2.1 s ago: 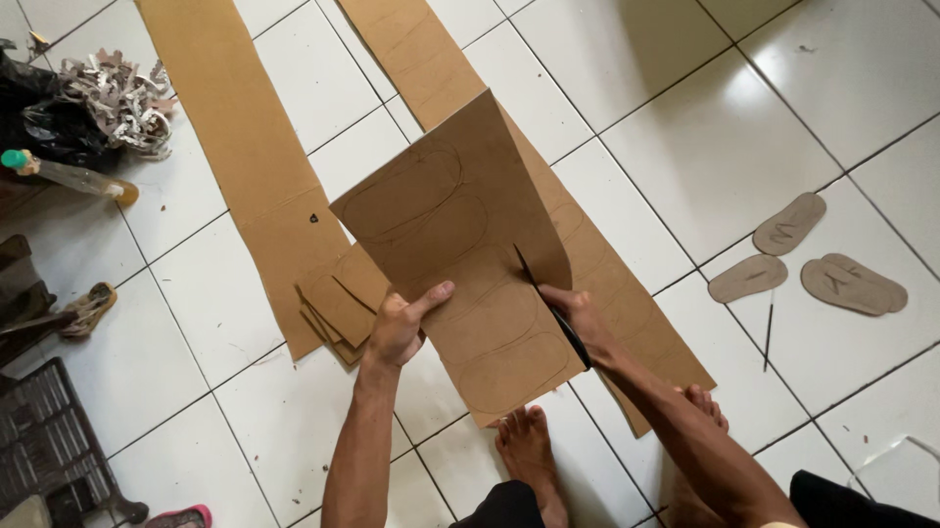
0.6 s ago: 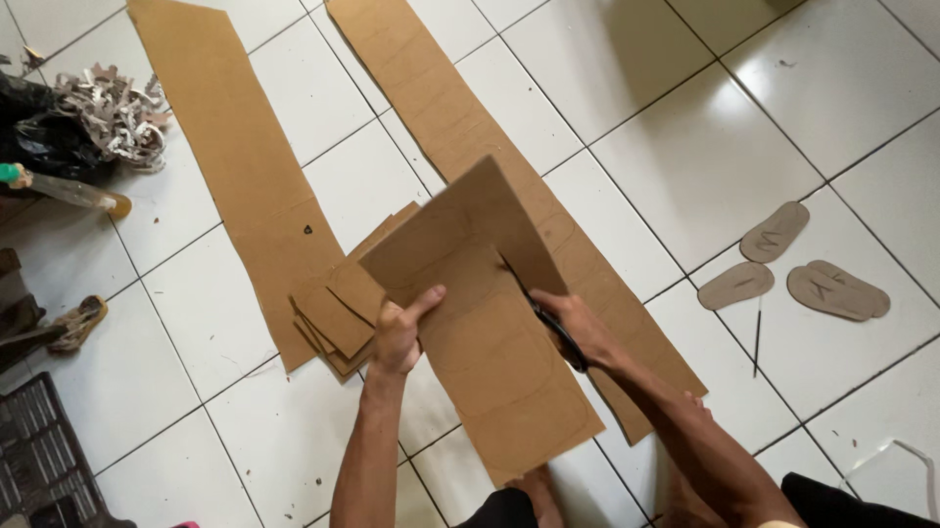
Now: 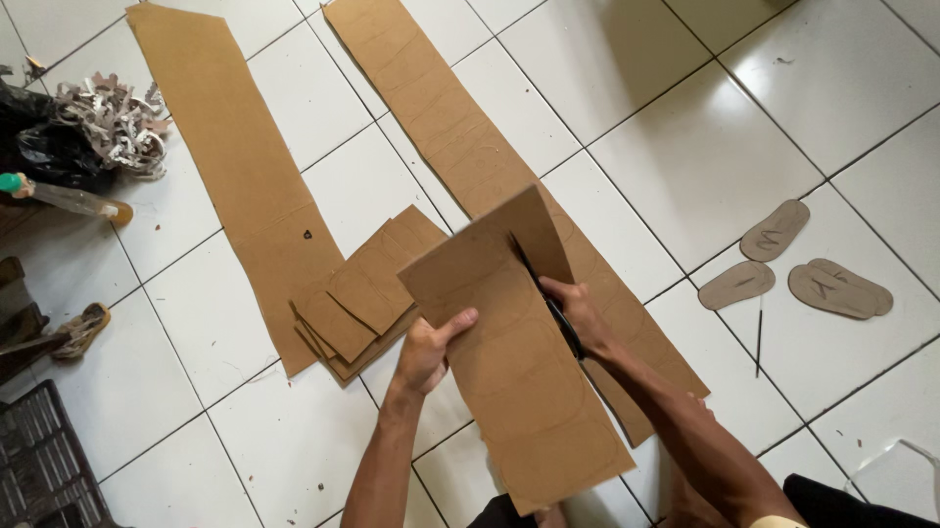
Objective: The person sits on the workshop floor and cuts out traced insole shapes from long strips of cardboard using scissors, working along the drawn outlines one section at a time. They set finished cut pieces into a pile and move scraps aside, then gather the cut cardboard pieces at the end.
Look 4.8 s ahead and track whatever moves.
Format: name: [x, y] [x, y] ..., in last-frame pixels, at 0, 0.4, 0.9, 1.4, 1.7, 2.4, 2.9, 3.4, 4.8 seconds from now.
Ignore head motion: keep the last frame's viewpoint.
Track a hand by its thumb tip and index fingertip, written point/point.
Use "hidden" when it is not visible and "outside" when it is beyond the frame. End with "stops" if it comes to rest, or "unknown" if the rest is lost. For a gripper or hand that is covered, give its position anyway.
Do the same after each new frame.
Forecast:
black scissors: [549, 301] [556, 296] [560, 291] [592, 289] [562, 298] [575, 253] [635, 253] [649, 270] [507, 387]
cardboard panel with traced insoles: [511, 352] [521, 365] [519, 377] [206, 289] [338, 287] stops
long cardboard strip with traced insoles: [492, 176] [492, 176] [492, 176] [492, 176] [492, 176] [492, 176] [516, 176] [597, 220] [546, 211]
left hand: [470, 311]/[474, 295] [482, 320]/[488, 302] [483, 326]/[488, 303] [229, 344]/[232, 320] [383, 343]/[388, 336] [396, 353]/[379, 342] [548, 324]/[516, 291] [548, 387]/[559, 369] [421, 319]/[416, 309]
right hand: [527, 304]/[523, 291] [533, 299]/[530, 279] [541, 277]/[531, 275] [571, 290]/[576, 297] [538, 303]/[547, 296] [555, 259]/[574, 242] [608, 262]/[624, 243] [624, 249]/[641, 250] [494, 391]/[502, 396]

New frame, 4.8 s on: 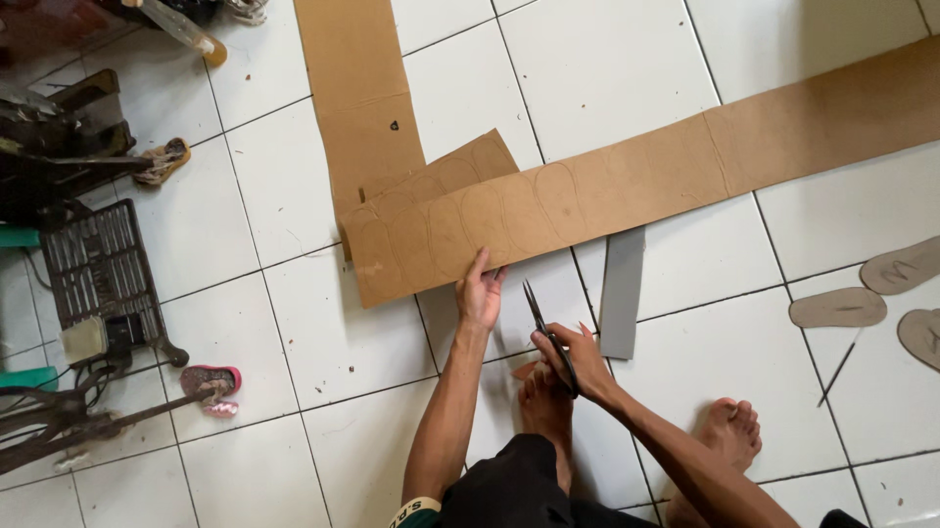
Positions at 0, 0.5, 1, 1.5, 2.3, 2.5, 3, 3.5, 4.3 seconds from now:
black scissors: [548, 337] [548, 303] [538, 296] [539, 296] [537, 294] [538, 291] [531, 283] [531, 275] [590, 283]
long cardboard strip with traced insoles: [661, 170] [667, 169] [664, 174] [661, 174] [662, 176] [657, 185] [662, 183] [660, 188] [779, 164]
left hand: [484, 247]/[480, 235] [486, 246]/[490, 234] [489, 250]/[488, 238] [483, 253]/[485, 238] [487, 259]/[494, 246] [483, 266]/[491, 255] [487, 276]/[490, 263] [486, 282]/[492, 268] [501, 225]/[500, 215]
right hand: [535, 337]/[539, 344] [536, 294]/[526, 299] [524, 287]/[518, 290] [521, 290]/[530, 312] [520, 285]/[527, 310] [525, 282]/[518, 281] [517, 274]/[519, 294] [514, 260]/[516, 279] [583, 272]/[575, 283]

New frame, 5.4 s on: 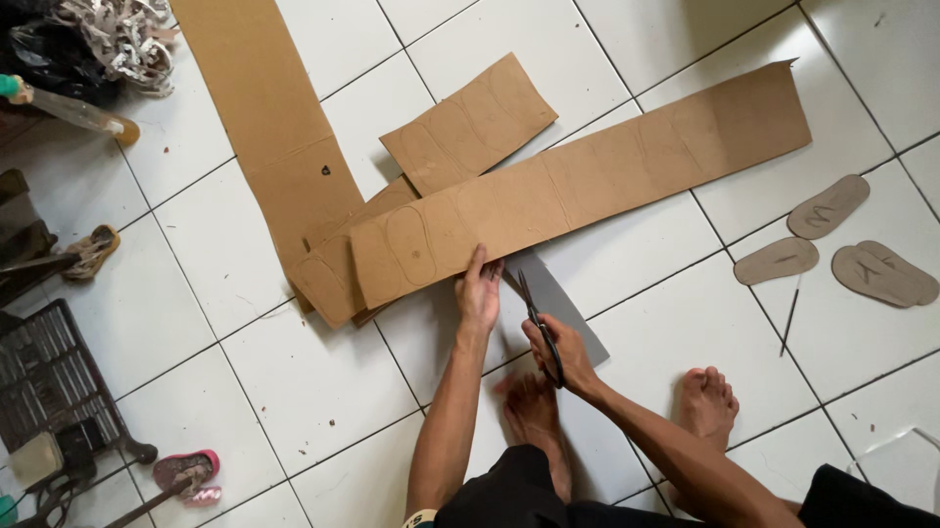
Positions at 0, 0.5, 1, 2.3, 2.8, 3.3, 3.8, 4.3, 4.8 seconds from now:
black scissors: [540, 329] [531, 297] [532, 290] [524, 274] [521, 279] [524, 260] [573, 261] [610, 274] [623, 256]
long cardboard strip with traced insoles: [587, 179] [571, 181] [576, 183] [571, 192] [573, 201] [575, 201] [667, 195] [667, 195] [569, 219]
cardboard rectangle with bold insole outline and dot: hidden hidden hidden hidden hidden hidden [426, 207] [467, 126] [467, 126]
left hand: [481, 244]/[480, 236] [473, 247]/[476, 235] [475, 253]/[478, 240] [478, 269]/[487, 264] [478, 274]/[483, 266] [483, 278]/[488, 265] [489, 215]/[496, 205] [514, 239]/[482, 223] [429, 259]/[427, 250]
right hand: [525, 322]/[525, 332] [517, 288]/[509, 288] [517, 287]/[512, 290] [505, 264]/[511, 285] [504, 268]/[504, 284] [508, 251]/[509, 262] [567, 245]/[556, 260] [600, 258]/[621, 240] [603, 232]/[619, 235]

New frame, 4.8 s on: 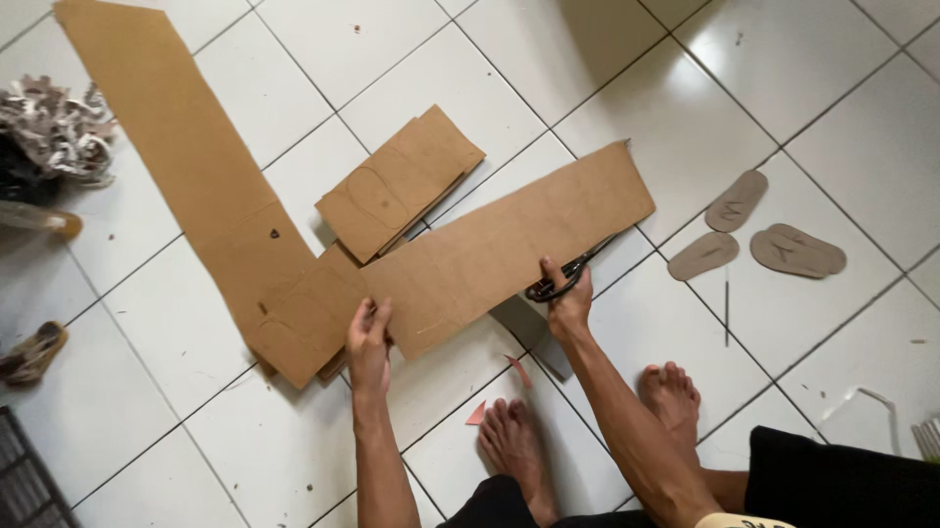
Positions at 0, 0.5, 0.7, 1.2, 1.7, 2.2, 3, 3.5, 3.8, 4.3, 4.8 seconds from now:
black scissors: [567, 273] [493, 319] [484, 356] [478, 320] [479, 319] [480, 313] [479, 313] [482, 311] [483, 295] [483, 290] [596, 233]
long cardboard strip with traced insoles: [507, 246] [418, 255] [417, 251] [433, 243] [425, 252] [429, 254] [439, 265] [442, 270] [454, 271] [456, 279] [517, 268]
left hand: [386, 304]/[384, 295] [419, 287]/[418, 277] [414, 284]/[411, 272] [423, 288]/[424, 278] [425, 289]/[424, 278] [431, 294]/[433, 283] [421, 308]/[425, 295] [431, 310]/[434, 296] [439, 316]/[443, 302] [440, 321]/[446, 308] [494, 340]/[481, 320]
right hand: [544, 253]/[560, 253] [477, 324]/[483, 318] [469, 354]/[467, 362] [459, 317]/[459, 305] [462, 316]/[470, 331] [463, 310]/[465, 323] [460, 302]/[467, 322] [462, 298]/[474, 325] [468, 289]/[476, 315] [463, 280]/[473, 306] [573, 246]/[582, 229]

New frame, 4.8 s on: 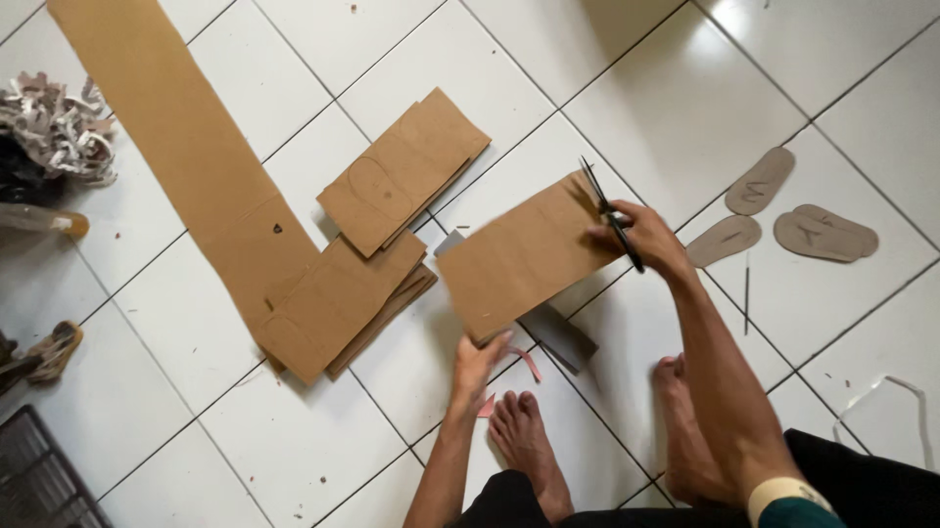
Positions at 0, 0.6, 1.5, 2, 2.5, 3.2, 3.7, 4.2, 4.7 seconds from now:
black scissors: [613, 219] [649, 170] [563, 283] [565, 314] [537, 183] [615, 250] [529, 283] [494, 314] [504, 349]
cardboard panel with traced insoles: [338, 304] [338, 304] [338, 304] [338, 304] [338, 304] [338, 304] [338, 304] [270, 168] [357, 140]
long cardboard strip with traced insoles: [529, 257] [534, 207] [479, 242] stops
narrow cardboard offcut: [546, 324] [546, 324] [503, 288] [529, 356] stops
cardboard rectangle with faint insole outlines: hidden hidden [412, 163] [412, 163] [412, 163] [464, 165] [532, 171] stops
cardboard rectangle with bold insole outline and dot: [401, 175] [401, 175] [343, 102] [383, 132] [476, 159] [577, 194] stops
bunch of short cardboard pieces: [391, 298] [391, 298] [391, 298] [391, 298] [391, 298] [391, 298] [391, 298] [391, 298] [357, 274]
left hand: [507, 331]/[493, 310] [491, 275]/[470, 256] [316, 168]/[313, 176] [352, 189]/[347, 187] [428, 243]/[420, 229] [416, 233]/[398, 214] [333, 332]/[287, 348] [228, 265]/[210, 262] [334, 316]/[309, 330]
right hand: [588, 233]/[597, 213] [619, 178]/[637, 168] [561, 295]/[543, 279] [559, 329]/[557, 298] [511, 185]/[535, 173] [595, 244]/[609, 238] [524, 294]/[530, 271] [503, 323]/[495, 301] [507, 354]/[519, 333]

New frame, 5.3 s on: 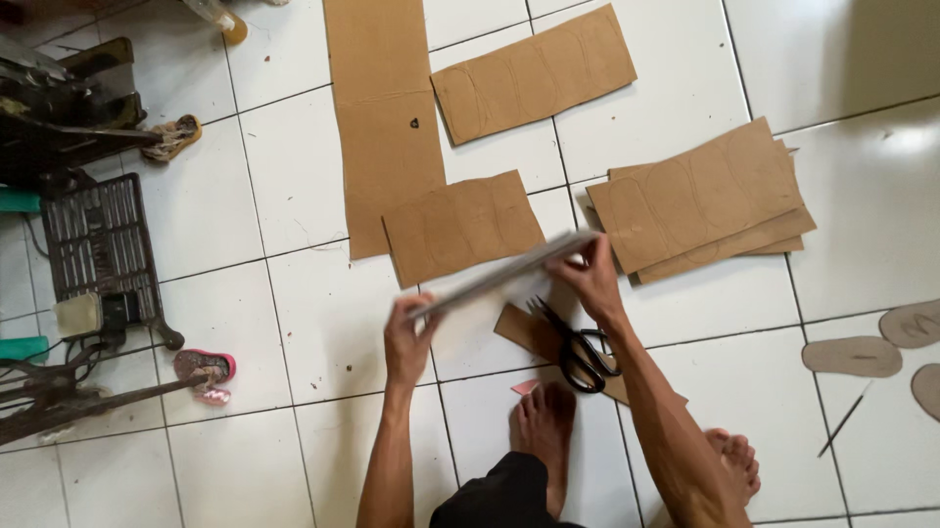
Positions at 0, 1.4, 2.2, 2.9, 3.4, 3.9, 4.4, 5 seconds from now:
black scissors: [576, 346] [576, 346] [576, 346] [576, 346] [622, 314] [604, 312] [657, 345] [815, 468]
cardboard panel with traced insoles: [535, 75] [535, 75] [584, 67] [723, 202] stops
narrow cardboard offcut: [587, 361] [587, 361] [587, 361] [587, 361] [591, 363] [381, 128] [392, 157] outside
wide plain cardboard strip: [380, 76] [380, 76] [380, 76] [380, 76] [380, 76] [380, 76] [425, 46] outside
bunch of short cardboard pieces: [504, 274] [684, 220] [694, 247] stops
short cardboard rectangle with traced insoles: [463, 226] [707, 196] [710, 168] stops
left hand: [441, 316]/[426, 303] [637, 260]/[599, 223] [526, 124]/[507, 102] [600, 244]/[583, 215] [551, 374]/[555, 321] [405, 188]/[364, 178] [390, 198]/[390, 193] [566, 63]/[554, 9]
right hand: [548, 259]/[571, 233] [772, 186]/[793, 185] [777, 268]/[798, 262] [656, 288]/[691, 281] [621, 329]/[634, 297] [600, 323]/[607, 291] [651, 361]/[666, 330] [804, 485]/[787, 437]

